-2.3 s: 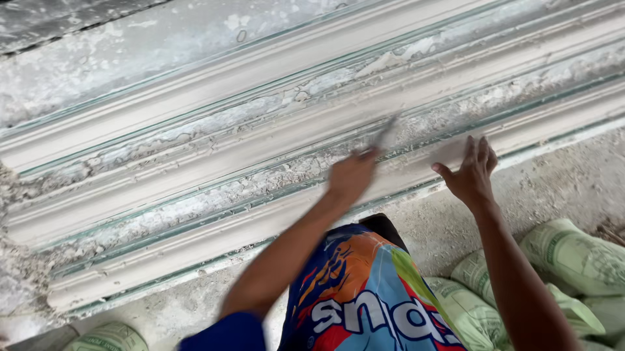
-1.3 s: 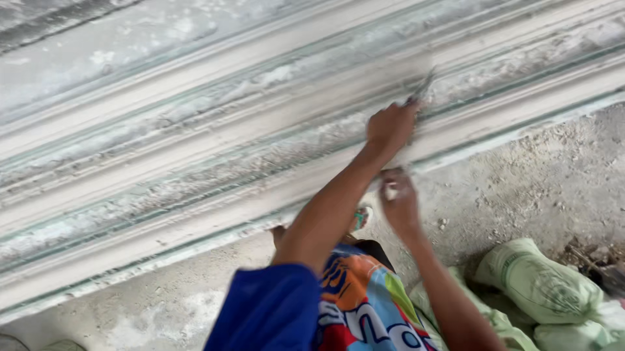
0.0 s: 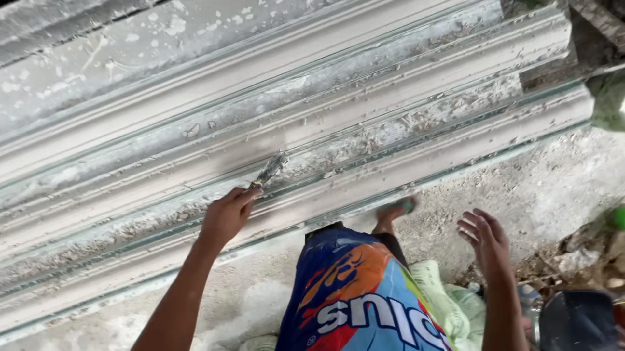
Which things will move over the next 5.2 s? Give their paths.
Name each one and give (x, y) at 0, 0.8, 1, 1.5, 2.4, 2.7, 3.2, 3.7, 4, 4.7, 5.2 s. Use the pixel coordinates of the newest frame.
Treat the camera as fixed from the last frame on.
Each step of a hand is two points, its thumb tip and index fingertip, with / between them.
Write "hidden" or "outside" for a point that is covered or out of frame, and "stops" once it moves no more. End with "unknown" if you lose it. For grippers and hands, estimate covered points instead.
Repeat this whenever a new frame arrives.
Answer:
metal putty knife with purple handle: (264, 177) (417, 123) (536, 86) (533, 87) (469, 147) (352, 259) outside outside outside outside outside
left hand: (249, 201)/(260, 191) (405, 150)/(413, 138) (534, 102)/(534, 96) (522, 113)/(529, 102) (474, 173)/(467, 152) (372, 266)/(359, 261) outside outside outside outside outside
right hand: (481, 220)/(474, 211) outside/(620, 91) (618, 64)/(584, 62) (595, 70)/(577, 67) (588, 75)/(592, 70) (470, 117)/(455, 100) (234, 273)/(228, 260) (65, 343)/(50, 326) outside outside outside

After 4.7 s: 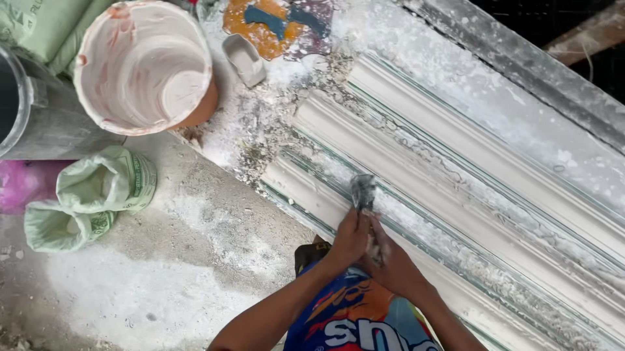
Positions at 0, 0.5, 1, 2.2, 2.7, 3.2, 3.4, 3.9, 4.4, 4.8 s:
metal putty knife with purple handle: (363, 200) (278, 141) (288, 124) (286, 113) (294, 122) (297, 101) (303, 109) (294, 111) (304, 119) (295, 112)
left hand: (367, 213)/(374, 207) (272, 154)/(275, 136) (280, 143)/(282, 132) (278, 136)/(280, 124) (277, 138)/(288, 124) (279, 133)/(289, 117) (295, 135)/(300, 121) (276, 134)/(284, 120) (296, 141)/(295, 132) (274, 131)/(280, 115)
right hand: (359, 254)/(368, 213) (376, 193)/(372, 164) (294, 104)/(310, 107) (300, 87)/(298, 91) (324, 93)/(325, 103) (328, 99)/(333, 109) (325, 95)/(330, 106) (326, 103)/(333, 113) stops

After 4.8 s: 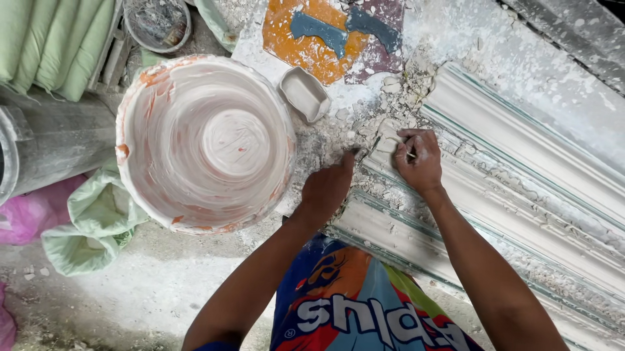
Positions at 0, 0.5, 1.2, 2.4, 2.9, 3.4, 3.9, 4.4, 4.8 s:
metal putty knife with purple handle: (363, 152) (368, 144) (376, 136) (380, 135) (352, 152) (380, 112) (496, 209) (522, 211) (416, 148)
left hand: (342, 176)/(345, 157) (355, 166)/(358, 150) (361, 159)/(366, 141) (364, 160)/(367, 137) (379, 158)/(374, 152) (376, 128)/(365, 124) (495, 223)/(465, 198) (496, 214)/(499, 203) (399, 149)/(399, 146)
right hand: (401, 141)/(409, 153) (403, 138)/(410, 151) (403, 139)/(410, 152) (402, 141)/(411, 152) (396, 148)/(408, 154) (439, 198)/(440, 191) (507, 242)/(501, 211) (546, 229)/(534, 208) (428, 163)/(419, 144)

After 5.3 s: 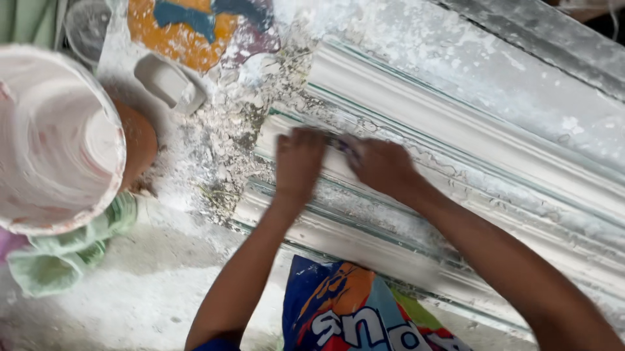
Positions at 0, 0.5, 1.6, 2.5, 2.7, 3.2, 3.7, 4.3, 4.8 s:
metal putty knife with purple handle: (335, 142) (345, 159) (459, 186) (588, 241) (571, 238) outside outside outside outside
left hand: (315, 147)/(319, 139) (339, 179)/(344, 157) (458, 184)/(452, 184) (579, 246)/(577, 243) (563, 237)/(571, 232) outside outside outside outside
right hand: (348, 159)/(347, 144) (350, 247)/(355, 223) (499, 287)/(504, 272) (557, 325)/(574, 322) outside outside outside outside outside

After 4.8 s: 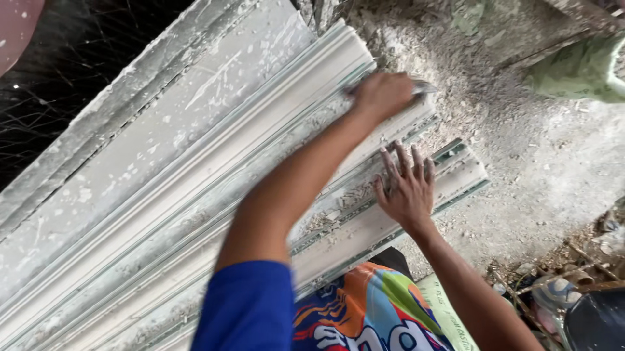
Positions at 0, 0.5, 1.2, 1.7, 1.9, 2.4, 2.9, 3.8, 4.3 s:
metal putty knife with purple handle: (408, 89) (288, 176) outside outside outside outside outside outside outside
left hand: (397, 87)/(393, 100) (292, 188)/(290, 194) outside outside outside outside outside outside outside
right hand: (376, 178)/(381, 148) (374, 175)/(382, 146) (250, 291)/(259, 257) outside outside outside outside outside outside

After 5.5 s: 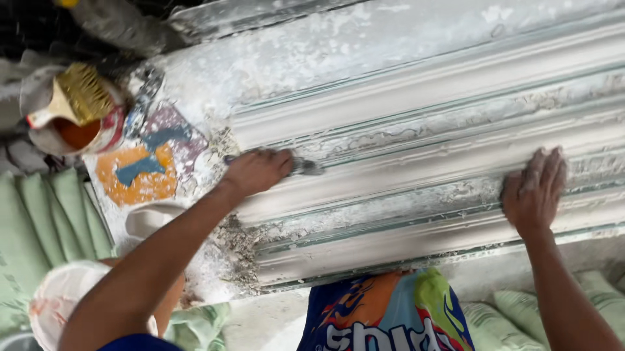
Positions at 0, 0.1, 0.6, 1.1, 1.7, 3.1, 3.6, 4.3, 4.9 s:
metal putty knife with purple handle: (293, 165) (302, 163) (360, 147) (386, 140) (514, 107) outside outside outside outside
left hand: (271, 167)/(289, 159) (265, 162)/(300, 158) (343, 147)/(356, 146) (370, 140)/(379, 136) (503, 106)/(505, 105) outside outside outside outside
right hand: (517, 173)/(544, 150) (516, 172)/(544, 150) (516, 171)/(545, 147) (515, 171)/(550, 148) (548, 178)/(569, 150) outside outside outside outside

